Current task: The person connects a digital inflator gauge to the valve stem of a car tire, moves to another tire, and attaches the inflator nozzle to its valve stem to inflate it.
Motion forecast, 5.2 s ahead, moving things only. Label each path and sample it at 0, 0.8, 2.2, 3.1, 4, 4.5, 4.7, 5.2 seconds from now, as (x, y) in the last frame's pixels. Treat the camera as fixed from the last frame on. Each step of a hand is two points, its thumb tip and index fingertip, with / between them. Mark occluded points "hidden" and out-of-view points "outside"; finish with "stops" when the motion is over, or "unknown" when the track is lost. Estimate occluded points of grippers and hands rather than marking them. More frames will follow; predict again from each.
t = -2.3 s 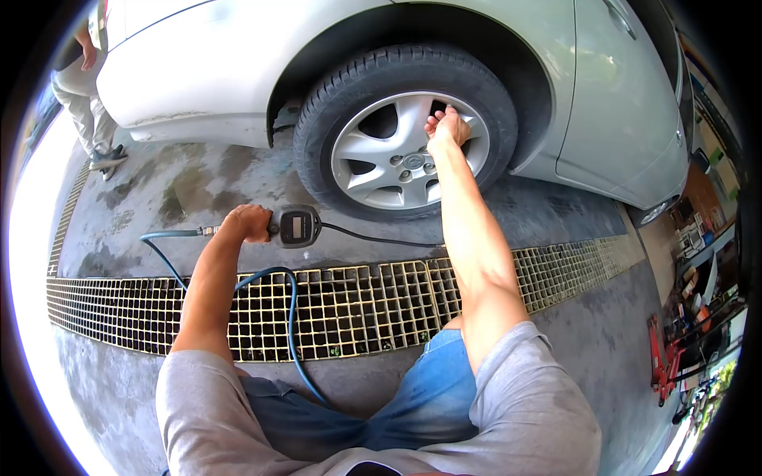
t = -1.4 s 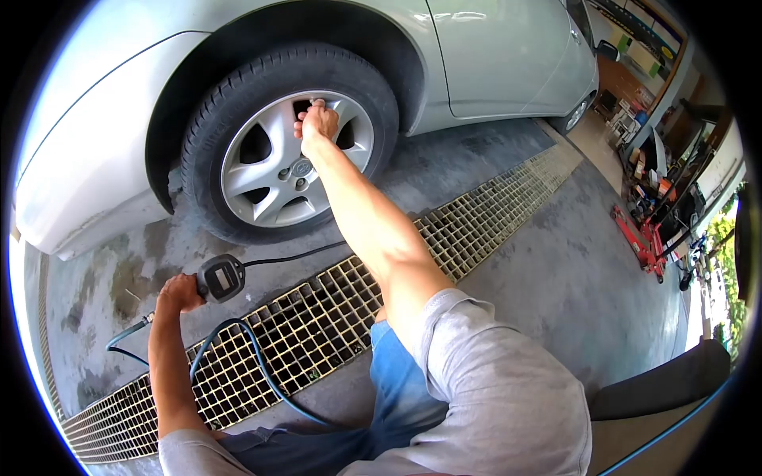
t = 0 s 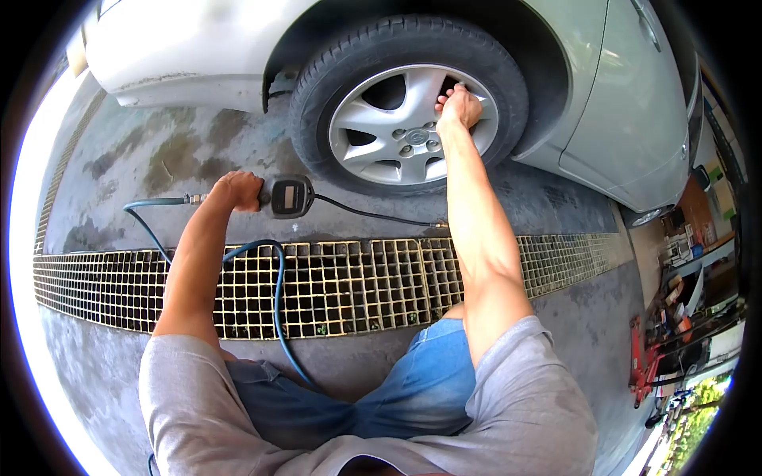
right hand: (459, 82)/(450, 87) (460, 85)/(453, 88) outside/(224, 61) unknown

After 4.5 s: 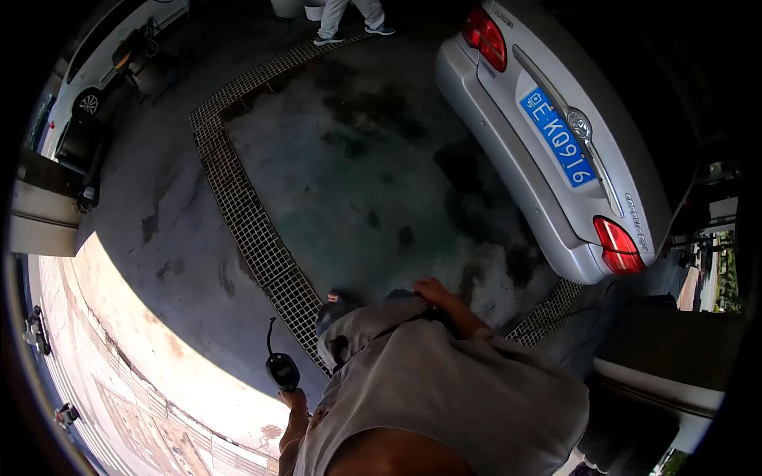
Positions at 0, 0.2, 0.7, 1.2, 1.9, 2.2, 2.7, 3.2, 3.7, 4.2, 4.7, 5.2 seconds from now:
digital tire inflator gauge with hose: (282, 370) (145, 338) (81, 60) (213, 46) (315, 6) outside outside outside outside outside (489, 21) (485, 15)
left hand: (298, 389)/(292, 385) (134, 360)/(128, 342) unknown
right hand: (410, 286)/(411, 283) (421, 271)/(416, 276) (375, 235)/(375, 240) (361, 110)/(361, 112) (365, 64)/(361, 69) (373, 38)/(367, 40) (388, 8)/(385, 9) (425, 2)/(422, 2) outside outside/(441, 1) (470, 33)/(469, 33) (467, 27)/(464, 28)

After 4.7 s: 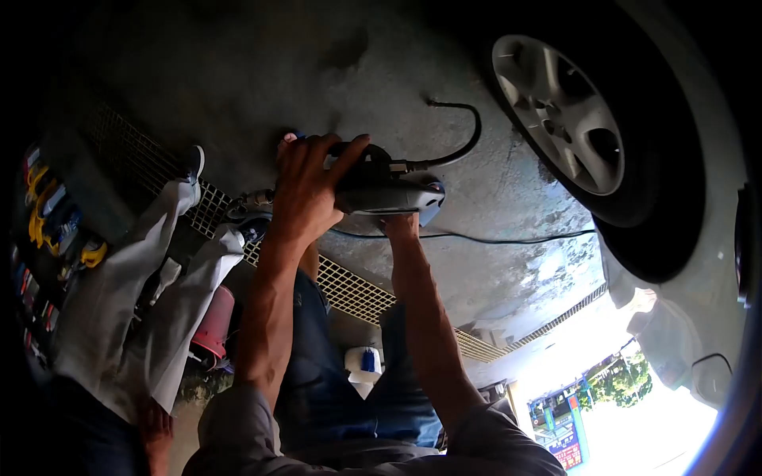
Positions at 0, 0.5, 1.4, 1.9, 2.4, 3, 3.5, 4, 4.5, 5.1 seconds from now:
digital tire inflator gauge with hose: (388, 193) (365, 241) (441, 78) (452, 68) (446, 73) (428, 51) (431, 49) (443, 61) stops
left hand: (342, 191)/(363, 139) (339, 235)/(346, 180) (396, 68)/(437, 38) (401, 50)/(422, 46) (396, 56)/(416, 49) (373, 47)/(388, 37) (378, 41)/(394, 34) (385, 49)/(402, 37) (383, 47)/(400, 39) (380, 51)/(395, 42)
right hand: (397, 194)/(388, 193) (387, 220)/(380, 219) (579, 69)/(561, 63) (582, 71)/(563, 60) (575, 74)/(566, 65) (579, 75)/(564, 68) (576, 72)/(565, 66) (573, 70)/(561, 58) (571, 72)/(564, 61) (574, 76)/(567, 65)

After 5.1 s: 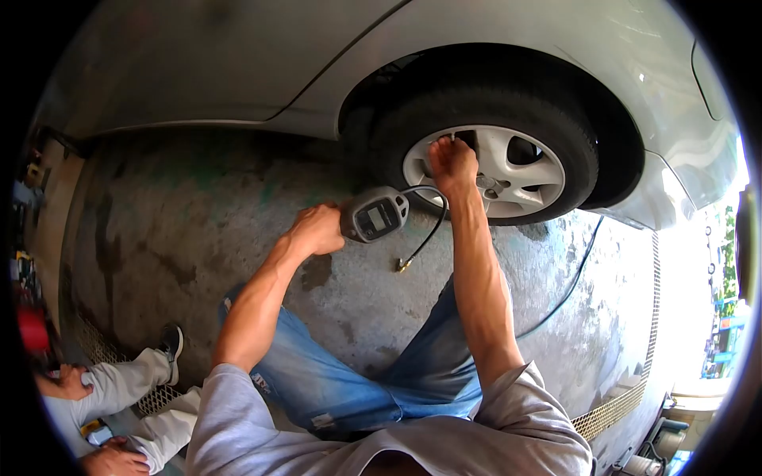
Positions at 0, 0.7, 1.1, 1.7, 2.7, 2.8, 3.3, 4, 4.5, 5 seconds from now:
digital tire inflator gauge with hose: (375, 215) (374, 221) (370, 225) (368, 228) (364, 227) (364, 225) (362, 222) (351, 233) (366, 399) (315, 236)
left hand: (334, 236)/(340, 224) (331, 242)/(337, 229) (324, 248)/(331, 235) (324, 250)/(332, 236) (321, 250)/(328, 234) (321, 248)/(327, 233) (320, 246)/(329, 230) (314, 260)/(326, 240) (326, 382)/(342, 380) (299, 263)/(302, 248)
right hand: (457, 137)/(447, 136) (459, 138)/(449, 135) (464, 138)/(451, 135) (459, 138)/(450, 135) (460, 137)/(452, 134) (461, 135)/(452, 133) (452, 137)/(452, 134) (429, 167)/(399, 198) (402, 206)/(405, 212) (455, 149)/(447, 156)

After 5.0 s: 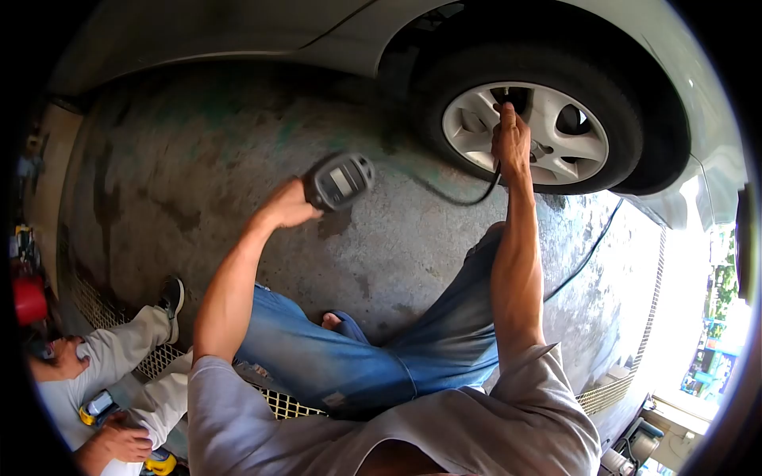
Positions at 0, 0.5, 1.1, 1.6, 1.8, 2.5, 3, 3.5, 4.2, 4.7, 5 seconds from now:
digital tire inflator gauge with hose: (339, 181) (341, 122) (346, 116) (353, 112) (363, 109) stops
left hand: (318, 211)/(322, 194) (334, 161)/(333, 148) (342, 157)/(340, 142) (360, 155)/(357, 140) (367, 152)/(362, 134) (362, 159)/(360, 141) stops
right hand: (507, 104)/(494, 110) (503, 100)/(504, 99) (504, 96)/(506, 92) (504, 88)/(503, 91) stops

